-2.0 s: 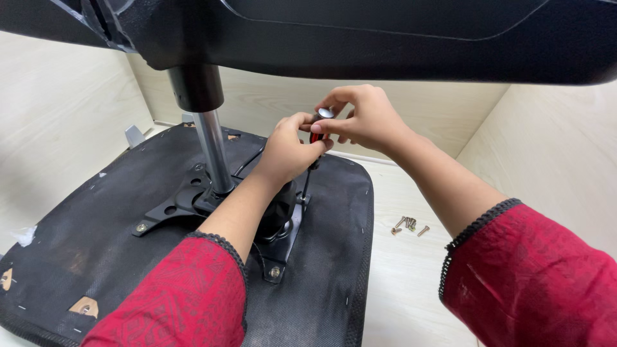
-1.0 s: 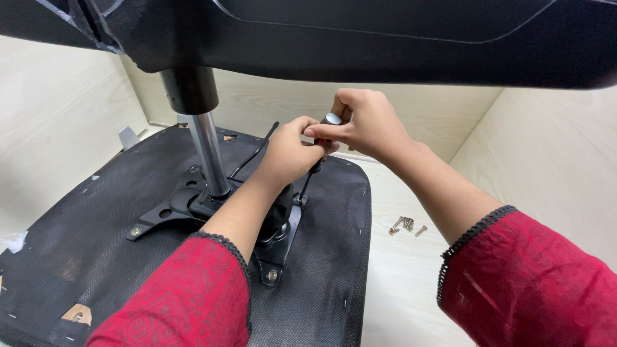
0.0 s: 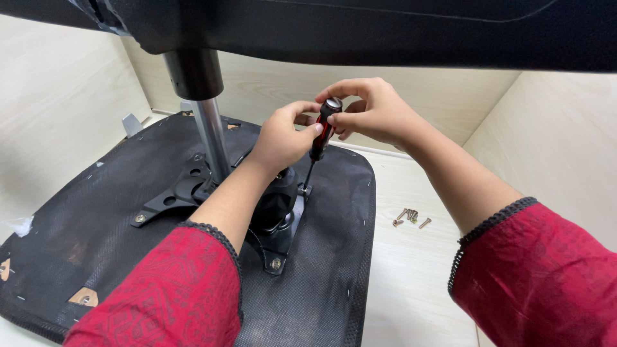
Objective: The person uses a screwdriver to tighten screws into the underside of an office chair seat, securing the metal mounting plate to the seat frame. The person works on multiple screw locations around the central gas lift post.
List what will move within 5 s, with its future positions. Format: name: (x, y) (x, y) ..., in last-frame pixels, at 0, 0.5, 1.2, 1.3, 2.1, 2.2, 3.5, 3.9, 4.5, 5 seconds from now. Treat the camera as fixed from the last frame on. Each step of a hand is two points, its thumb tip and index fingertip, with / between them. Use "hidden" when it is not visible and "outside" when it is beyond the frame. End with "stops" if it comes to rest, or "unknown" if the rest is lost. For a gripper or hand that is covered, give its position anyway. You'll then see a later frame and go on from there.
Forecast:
red and black screwdriver: (319, 146) (317, 147) (322, 148) (324, 146) (325, 148) (325, 147) (319, 152) (324, 150) (388, 176) (391, 212)
left hand: (318, 126)/(320, 109) (335, 140)/(328, 126) (324, 133)/(324, 120) (325, 133)/(328, 121) (340, 141)/(335, 127) (337, 139)/(334, 129) (326, 132)/(326, 127) (330, 148)/(335, 125) (361, 160)/(357, 144) (395, 229)/(385, 207)
right hand: (331, 120)/(320, 100) (317, 118)/(337, 106) (328, 121)/(325, 104) (330, 118)/(330, 103) (312, 124)/(345, 113) (319, 123)/(333, 101) (318, 132)/(331, 106) (322, 142)/(332, 109) (400, 129)/(395, 139) (420, 159)/(396, 171)

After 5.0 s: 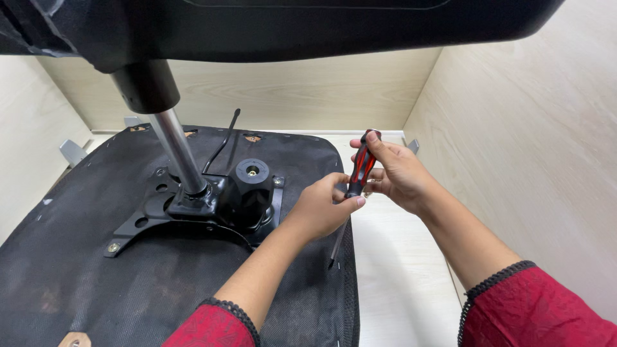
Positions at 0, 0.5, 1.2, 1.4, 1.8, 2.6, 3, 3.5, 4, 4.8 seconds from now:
red and black screwdriver: (356, 186) (331, 194) (310, 199) (308, 200) (308, 200) (324, 205) (318, 208) (282, 202) (237, 210) (99, 212)
brass screw: (366, 196) (366, 196) hidden hidden hidden (369, 194) (351, 194) (308, 175) (264, 176) (104, 183)
left hand: (362, 202)/(350, 183) (332, 199)/(324, 197) (312, 209)/(304, 201) (310, 210)/(300, 203) (308, 211)/(301, 203) (323, 214)/(316, 205) (324, 217)/(316, 214) (292, 207)/(285, 205) (249, 209)/(247, 212) (104, 215)/(112, 209)
right hand: (373, 131)/(353, 146) (382, 189)/(376, 186) (372, 222)/(367, 193) (376, 221)/(366, 190) (371, 210)/(367, 207) (375, 199)/(373, 192) (359, 198)/(362, 188) (324, 175)/(319, 168) (277, 178)/(272, 162) (140, 179)/(142, 167)

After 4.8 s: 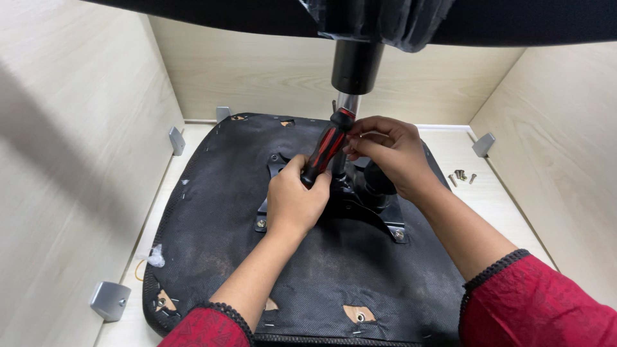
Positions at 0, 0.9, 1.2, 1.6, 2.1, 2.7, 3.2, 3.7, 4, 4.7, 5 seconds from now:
red and black screwdriver: (312, 171) (239, 175) (227, 165) (229, 162) (236, 166) (238, 166) (239, 163) (248, 160) (251, 161) (274, 117) (277, 119)
brass screw: (349, 140) (287, 143) (278, 145) (269, 157) stops
left hand: (325, 172)/(316, 169) (257, 172)/(245, 172) (237, 167)/(235, 155) (238, 164)/(237, 152) (244, 166)/(243, 156) (244, 169)/(242, 158) (245, 166)/(245, 156) (255, 164)/(255, 151) (264, 169)/(261, 152) (252, 224)/(247, 180) (251, 224)/(248, 181)
right hand: (354, 141)/(349, 132) (286, 147)/(285, 139) (280, 142)/(279, 137) (273, 158)/(272, 150) (272, 157)/(269, 152) (271, 159)/(269, 152) (279, 148)/(272, 135) (269, 125)/(274, 120) (257, 124)/(269, 117) (281, 87)/(293, 73) (281, 92)/(294, 76)

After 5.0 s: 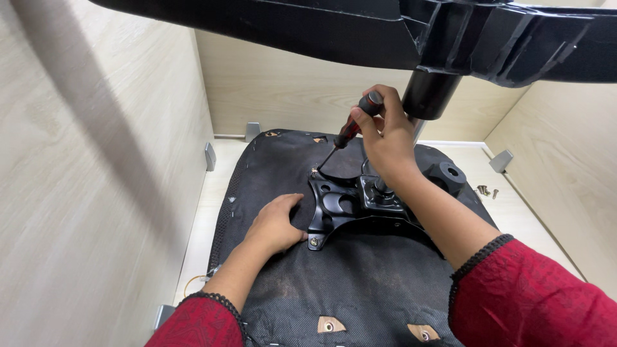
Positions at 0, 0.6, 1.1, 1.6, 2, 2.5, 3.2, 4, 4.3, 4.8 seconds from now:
red and black screwdriver: (345, 136) (338, 137) (339, 137) (338, 134) (339, 137) (338, 134) (334, 133) (323, 126) (324, 119) (321, 126)
left hand: (306, 237)/(299, 194) (306, 237)/(299, 197) (306, 237)/(300, 197) (305, 237)/(300, 198) (306, 237)/(299, 197) (306, 237)/(300, 198) (305, 237)/(300, 198) (332, 144)/(318, 117) (337, 115)/(326, 102) (336, 113)/(319, 108)
right hand: (353, 111)/(365, 97) (345, 114)/(356, 100) (344, 116)/(353, 102) (345, 111)/(355, 97) (343, 114)/(353, 99) (344, 110)/(354, 95) (339, 109)/(347, 96) (324, 104)/(324, 85) (329, 93)/(322, 82) (317, 95)/(325, 85)

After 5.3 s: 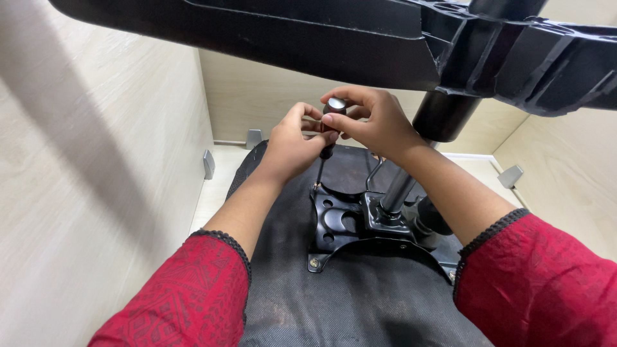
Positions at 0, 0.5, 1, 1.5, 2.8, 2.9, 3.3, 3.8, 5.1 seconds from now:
left hand: (332, 133)/(322, 119) (329, 128)/(326, 125) (338, 138)/(322, 128) (339, 143)/(323, 131) (339, 147)/(321, 135) (336, 147)/(326, 136) (339, 145)/(329, 129) (339, 146)/(331, 133) (339, 141)/(322, 130)
right hand: (325, 119)/(324, 101) (324, 124)/(318, 95) (319, 135)/(324, 115) (321, 133)/(322, 110) (315, 139)/(327, 113) (316, 141)/(328, 113) (327, 139)/(322, 119) (324, 135)/(323, 106) (331, 134)/(327, 109)

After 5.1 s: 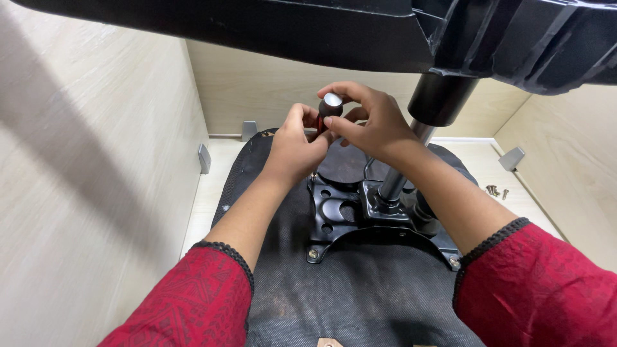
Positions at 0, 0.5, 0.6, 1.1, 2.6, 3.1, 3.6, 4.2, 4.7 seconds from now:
left hand: (336, 129)/(318, 118) (327, 125)/(320, 104) (326, 122)/(311, 108) (327, 128)/(328, 112) (331, 127)/(322, 117) (325, 119)/(316, 102) (327, 121)/(328, 111) (338, 133)/(325, 119) (332, 126)/(330, 112)
right hand: (327, 122)/(323, 96) (319, 126)/(321, 93) (326, 121)/(324, 94) (317, 131)/(320, 91) (312, 117)/(332, 98) (323, 110)/(329, 88) (322, 111)/(330, 81) (315, 116)/(337, 99) (326, 120)/(324, 96)

